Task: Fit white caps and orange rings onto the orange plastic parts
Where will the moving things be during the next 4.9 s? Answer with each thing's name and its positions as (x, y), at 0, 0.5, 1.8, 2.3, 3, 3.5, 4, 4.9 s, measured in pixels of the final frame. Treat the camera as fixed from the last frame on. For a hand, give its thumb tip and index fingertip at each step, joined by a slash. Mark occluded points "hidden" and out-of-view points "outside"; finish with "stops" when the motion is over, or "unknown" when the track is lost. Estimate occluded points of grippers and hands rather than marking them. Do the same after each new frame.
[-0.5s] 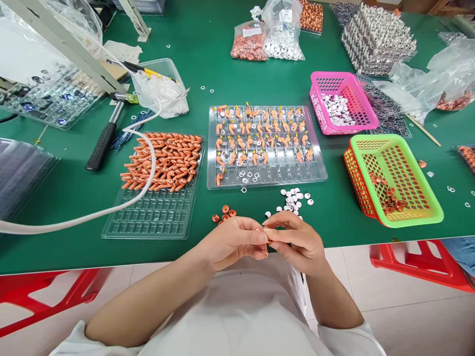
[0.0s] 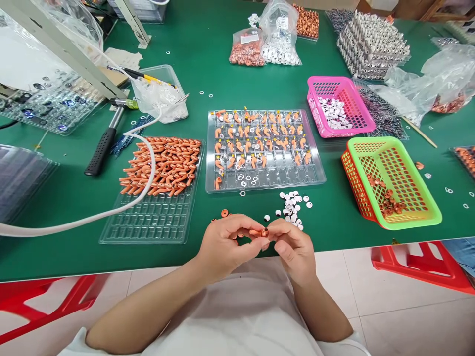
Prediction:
orange plastic earpiece part: (259, 233) (267, 246) (267, 242) (264, 241) (264, 241) (264, 237) (263, 241) (263, 242)
left hand: (266, 240)/(264, 235) (266, 248)/(273, 246) (267, 246)/(269, 241) (262, 244)/(258, 240) (263, 242)/(257, 241) (266, 251)/(261, 228) (269, 254)/(267, 231) (267, 255)/(266, 233)
right hand: (279, 244)/(269, 232) (272, 249)/(268, 239) (271, 245)/(267, 240) (265, 247)/(261, 239) (262, 251)/(255, 230) (266, 244)/(260, 229) (267, 250)/(261, 232) (265, 251)/(261, 234)

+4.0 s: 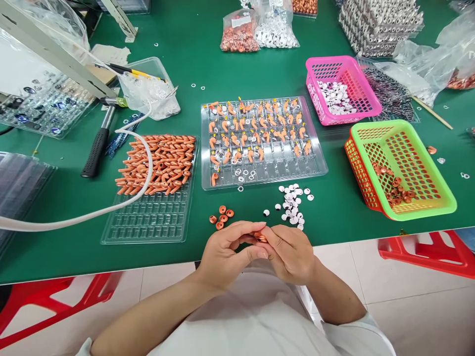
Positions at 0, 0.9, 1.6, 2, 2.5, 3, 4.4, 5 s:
orange plastic earpiece part: (260, 237) (260, 239) (259, 240) (267, 222) (262, 228) (235, 218) hidden hidden
left hand: (267, 251)/(265, 227) (265, 252)/(264, 230) (265, 252)/(261, 224) (266, 243)/(262, 219) (257, 236)/(263, 235) (229, 222)/(235, 218) (184, 189)/(177, 202) (243, 205)/(241, 204)
right hand: (266, 246)/(258, 229) (263, 248)/(257, 231) (262, 248)/(256, 231) (268, 227)/(260, 227) (265, 228)/(262, 239) (276, 233)/(266, 237) (262, 237)/(253, 239) (272, 167)/(266, 163)

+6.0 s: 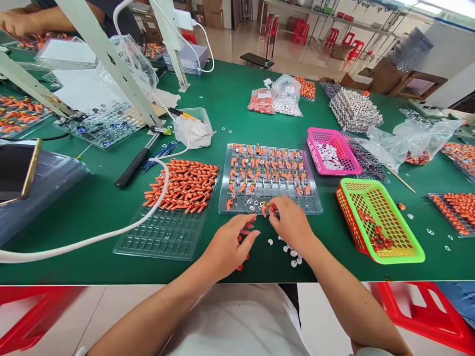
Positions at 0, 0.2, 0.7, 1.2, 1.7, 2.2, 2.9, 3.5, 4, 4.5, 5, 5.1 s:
orange plastic part with yellow wired component: (265, 209) (268, 212) (273, 239) (278, 258) (279, 254) (277, 259) (279, 273) (287, 298) (294, 292) (301, 277) (302, 271) (304, 270)
orange plastic part with yellow wired component: (273, 209) (284, 212) (281, 224) stops
left hand: (256, 231)/(258, 218) (255, 232)/(257, 219) (267, 240)/(269, 228) (268, 255)/(277, 255) (270, 254)/(279, 253) (270, 253)/(276, 252) (268, 265)/(276, 268) (250, 233)/(257, 235) (280, 242)/(286, 244) (278, 244)/(279, 245) (277, 244)/(282, 247) (278, 246)/(282, 248)
right hand: (273, 209)/(269, 208) (277, 213)/(275, 212) (274, 245)/(273, 239) (265, 272)/(272, 242) (276, 259)/(274, 255) (276, 250)/(276, 253) (277, 260)/(277, 268) (279, 287)/(281, 292) (287, 281)/(288, 286) (297, 269)/(297, 274) (300, 262)/(299, 267) (304, 262)/(303, 267)

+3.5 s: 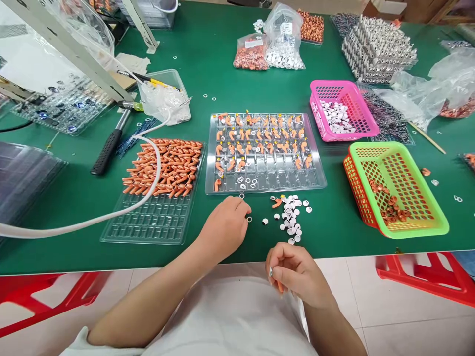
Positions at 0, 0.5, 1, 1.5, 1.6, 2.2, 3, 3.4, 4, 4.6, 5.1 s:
orange plastic part with yellow wired component: (278, 283) (286, 276) (295, 259) (295, 252) (298, 252) (303, 251) (284, 253) (277, 246) (271, 254) (269, 248) (268, 245)
small white cap: hidden hidden hidden hidden hidden hidden (276, 221) (273, 225) (267, 241) (259, 234) (263, 237)
left hand: (242, 214)/(251, 216) (277, 221)/(284, 222) (274, 223)/(277, 223) (273, 224)/(279, 225) (275, 225)/(280, 227) (282, 224)/(284, 227) (268, 222)/(272, 226) (265, 230)/(271, 232) (268, 241)/(276, 239) (262, 242)/(262, 235) (260, 240)/(266, 238)
right hand: (271, 270)/(275, 273) (281, 264)/(283, 267) (294, 249)/(294, 255) (297, 242)/(296, 248) (301, 242)/(300, 248) (307, 242)/(305, 245) (288, 252)/(286, 257) (281, 246)/(278, 250) (279, 257)/(279, 262) (275, 238)/(271, 243) (269, 239)/(269, 244)

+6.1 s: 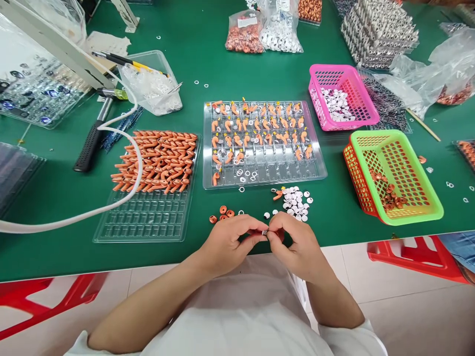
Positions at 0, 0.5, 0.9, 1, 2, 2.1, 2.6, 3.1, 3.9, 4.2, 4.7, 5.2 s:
orange plastic part with yellow wired component: (268, 234) (266, 237) (266, 231) (266, 230) (261, 235) (261, 233) (265, 235) (270, 239) (269, 242) (272, 239) (269, 235) (275, 226)
small white cap: (264, 232) (260, 233) (257, 226) (257, 227) hidden hidden hidden (264, 238) (267, 242) (270, 239) (267, 234) (274, 226)
round orange ring cap: hidden hidden hidden hidden hidden hidden hidden hidden (223, 209) (221, 204) (266, 221) (269, 226)
left hand: (261, 233)/(269, 234) (261, 237)/(266, 235) (262, 230)/(260, 226) (263, 229)/(261, 226) (256, 235)/(257, 235) (255, 234)/(257, 234) (261, 231)/(261, 231) (263, 242)/(259, 237) (222, 209)/(227, 208) (224, 204)/(225, 206) (265, 219)/(272, 223) (267, 230)/(273, 227)
right hand: (271, 234)/(273, 242) (263, 231)/(267, 234) (269, 234)/(267, 228) (269, 233)/(267, 229) (265, 237)/(263, 233) (265, 237)/(263, 233) (265, 238)/(262, 231) (269, 241)/(264, 238) (273, 244)/(266, 245) (275, 242)/(269, 242) (274, 239)/(262, 235) (277, 229)/(272, 231)

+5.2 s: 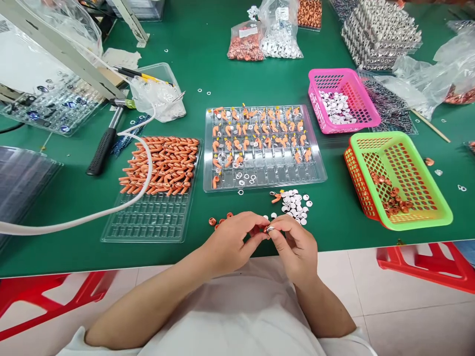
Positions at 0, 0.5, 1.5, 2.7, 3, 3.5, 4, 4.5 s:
orange plastic part with yellow wired component: (272, 229) (268, 235) (264, 231) (261, 235) (260, 231) stops
round orange ring cap: (266, 228) (260, 227) (259, 229) (258, 234) (256, 233) (258, 233) stops
left hand: (263, 233)/(270, 230) (260, 230)/(265, 226) (259, 231)/(265, 228) (258, 237)/(266, 233) (258, 233)/(262, 230) (258, 235)/(260, 234) (256, 235)/(259, 236) (257, 232)/(260, 231)
right hand: (274, 232)/(268, 234) (269, 235)/(269, 236) (269, 230)/(269, 233) (264, 231)/(266, 234) (261, 232)/(260, 233) (264, 231)/(262, 226) (263, 233)/(261, 229) (263, 233)/(262, 231)

